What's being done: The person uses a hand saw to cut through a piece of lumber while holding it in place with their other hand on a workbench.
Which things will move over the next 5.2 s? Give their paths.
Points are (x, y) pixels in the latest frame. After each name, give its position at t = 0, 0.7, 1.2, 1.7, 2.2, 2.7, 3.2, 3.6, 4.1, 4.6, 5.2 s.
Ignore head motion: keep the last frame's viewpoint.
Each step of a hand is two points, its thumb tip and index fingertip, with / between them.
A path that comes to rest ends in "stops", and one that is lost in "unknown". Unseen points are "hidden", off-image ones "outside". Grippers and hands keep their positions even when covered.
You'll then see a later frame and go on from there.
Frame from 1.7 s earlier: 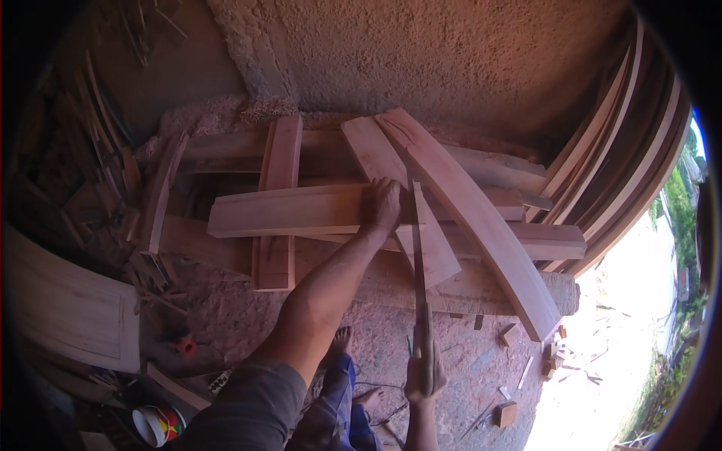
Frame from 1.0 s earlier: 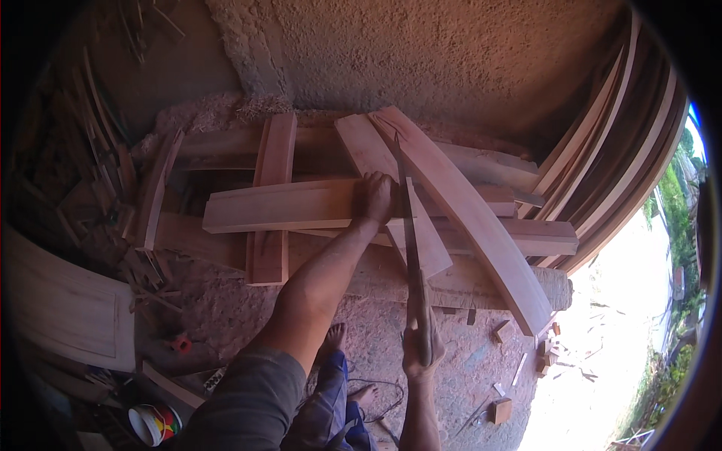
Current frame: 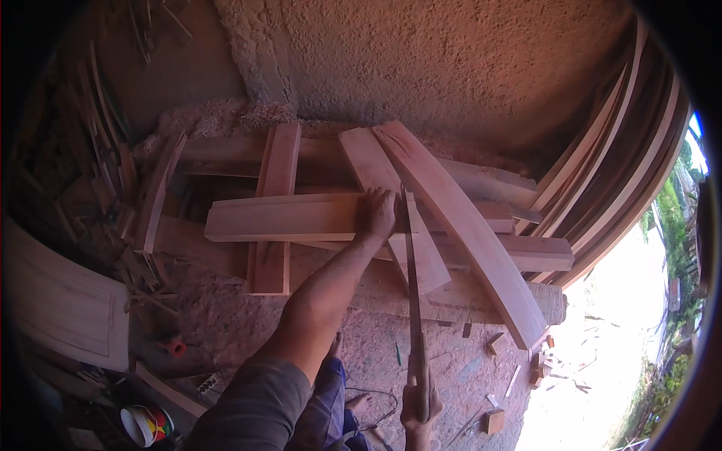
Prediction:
hand saw: (414, 313) (440, 275) (439, 298) (366, 269) (327, 299) (319, 296) (318, 296) (312, 294) (318, 302) (324, 308) (300, 266)
pale grooved plank with pencil lines: (309, 216) (311, 216) (326, 217) (349, 201) stops
left hand: (392, 201)/(391, 200) (395, 211)/(388, 190) (296, 249)/(295, 203) (338, 233)/(323, 189) (297, 242)/(279, 214) (285, 216)/(280, 221) (285, 215)/(282, 221) (285, 215)/(280, 223) (288, 212)/(282, 220) stops
right hand: (411, 385)/(424, 362) (428, 376)/(447, 356) (436, 397)/(453, 376) (384, 363)/(399, 335) (354, 379)/(358, 359) (346, 368)/(350, 342) (346, 365)/(349, 339) (342, 361)/(343, 338) (348, 371)/(348, 348) (351, 375)/(353, 350) (325, 324)/(328, 298)

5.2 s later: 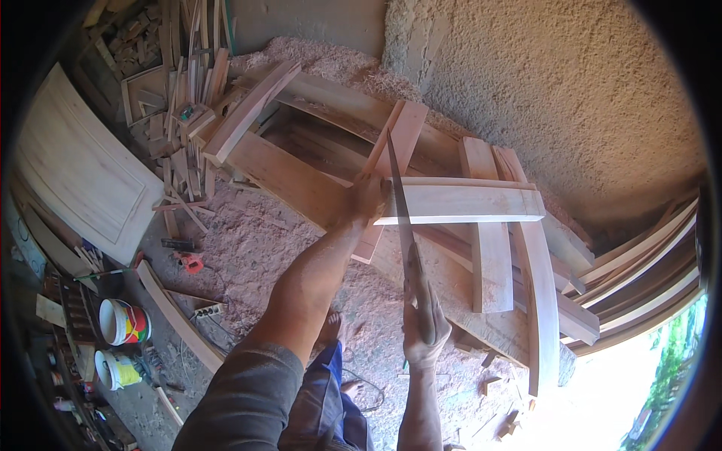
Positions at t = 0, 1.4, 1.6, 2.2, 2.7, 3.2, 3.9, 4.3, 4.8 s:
hand saw: (408, 242) (406, 227) (405, 289) (406, 312) (405, 308) (405, 306) (402, 225) (403, 233) (407, 239)
right hand: (408, 306)/(425, 282) (405, 287)/(416, 262) (406, 371)/(418, 347) (408, 390)/(413, 368) (410, 393)/(408, 367) (403, 383)/(412, 361) (400, 305)/(410, 282) (405, 304)/(416, 281) (406, 314)/(419, 291)

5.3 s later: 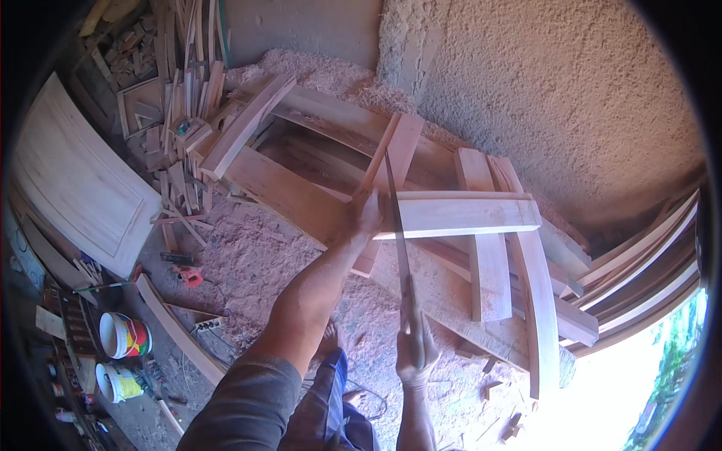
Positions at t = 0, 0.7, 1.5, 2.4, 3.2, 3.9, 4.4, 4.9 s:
hand saw: (404, 265) (393, 302) (386, 296) (385, 302) (384, 311) (382, 316) (384, 298) (384, 284)
left hand: (379, 195)/(376, 200) (360, 202)/(362, 204) (370, 201)/(366, 201) (367, 199)/(363, 201) (365, 199)/(362, 201) (365, 200)/(361, 202) (369, 200)/(366, 202) (371, 200)/(368, 203)
right hand: (405, 333)/(418, 311) (391, 377)/(406, 359) (385, 377)/(399, 355) (386, 376)/(400, 358) (385, 391)/(398, 371) (382, 395)/(394, 374) (390, 374)/(396, 352) (385, 355)/(400, 331)

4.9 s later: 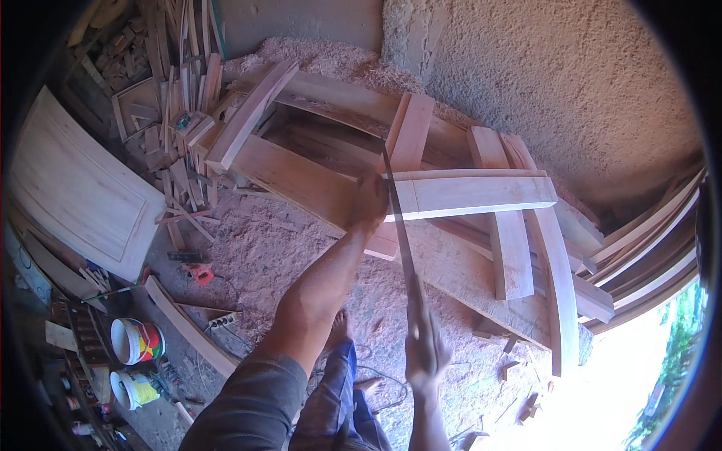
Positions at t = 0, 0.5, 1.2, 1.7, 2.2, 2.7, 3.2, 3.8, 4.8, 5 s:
hand saw: (408, 265) (406, 246) (404, 263) (401, 263) (401, 269) (401, 271) (401, 274) (406, 308) (415, 247) (452, 258)
left hand: (384, 180)/(381, 184) (379, 179)/(377, 180) (370, 172)/(368, 176) (375, 175)/(371, 179) (371, 174)/(368, 178) (373, 177)/(370, 176) (370, 175)/(366, 176) (376, 175)/(372, 180) (371, 176)/(367, 177) (362, 178)/(356, 176)
right hand: (414, 338)/(428, 313) (414, 314)/(420, 288) (411, 344)/(419, 317) (410, 340)/(415, 313) (406, 347)/(416, 320) (410, 345)/(417, 318) (405, 353)/(416, 327) (411, 389)/(421, 359) (416, 337)/(430, 317) (447, 374)/(468, 356)

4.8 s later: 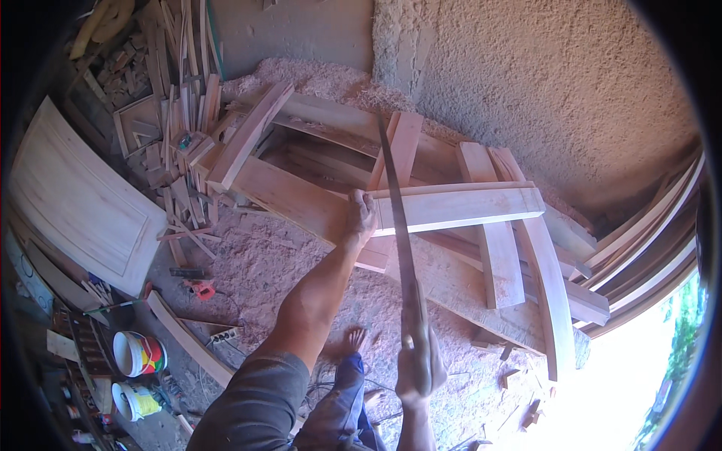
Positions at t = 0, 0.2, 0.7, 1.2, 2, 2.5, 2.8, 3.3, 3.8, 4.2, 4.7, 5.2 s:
hand saw: (406, 262) (442, 272) (514, 288) (527, 279) (559, 291) (546, 272) (536, 249) (556, 256) (576, 291) (588, 347) (599, 377) (593, 363)
pale grooved plank with pencil lines: (449, 206) (444, 203) (462, 204) (459, 215) (449, 245) (345, 200) (330, 173) (332, 167) stops
pinkish grooved plank with a knot: (496, 227) (496, 227) (496, 227) (496, 227) (496, 227) (496, 227) (496, 227) (496, 227) (496, 227) (491, 229) (484, 214) (465, 214)
left hand: (369, 196)/(365, 197) (360, 197)/(355, 196) (431, 239)/(441, 193) (443, 250)/(446, 205) (419, 239)/(403, 249) (318, 216)/(311, 218) (308, 181)/(302, 180) (317, 160)/(310, 150) (479, 245)/(468, 254) (488, 237)/(482, 247) (483, 219)/(483, 222) (492, 247)/(484, 253)
right hand: (409, 345)/(421, 326) (439, 380)/(458, 363) (488, 386)/(512, 362) (498, 378)/(517, 362) (535, 381)/(558, 361) (543, 365)/(555, 342) (532, 334)/(550, 313) (538, 328)/(563, 312) (551, 352)/(570, 354) (554, 386)/(575, 380) (571, 405)/(584, 404) (566, 417)/(579, 409)

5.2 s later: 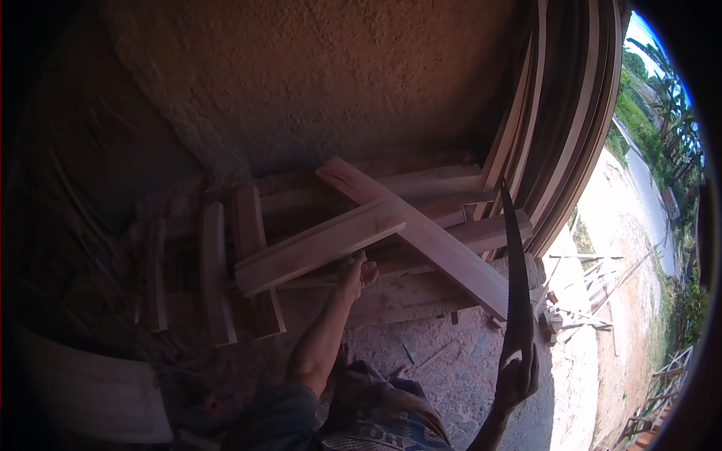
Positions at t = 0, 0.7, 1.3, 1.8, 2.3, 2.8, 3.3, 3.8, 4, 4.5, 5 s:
hand saw: (519, 295) (464, 242) (421, 262) (421, 276) (417, 276) (415, 275) (415, 275) (412, 266) (422, 290) (421, 291) (426, 296)
left hand: (363, 252)/(365, 258) (421, 262)/(424, 240) (376, 245)/(363, 215) (366, 214)/(362, 216) (370, 211)/(361, 216) (369, 211)/(361, 214) stops
right hand: (521, 359)/(531, 345) (486, 325)/(499, 308) (449, 324)/(455, 306) (446, 332)/(451, 313) (441, 329)/(444, 311) (436, 331)/(441, 312) (441, 329)/(443, 309) (436, 318)/(439, 297) (448, 350)/(453, 330) (451, 351)/(451, 332) (453, 357)/(450, 336)

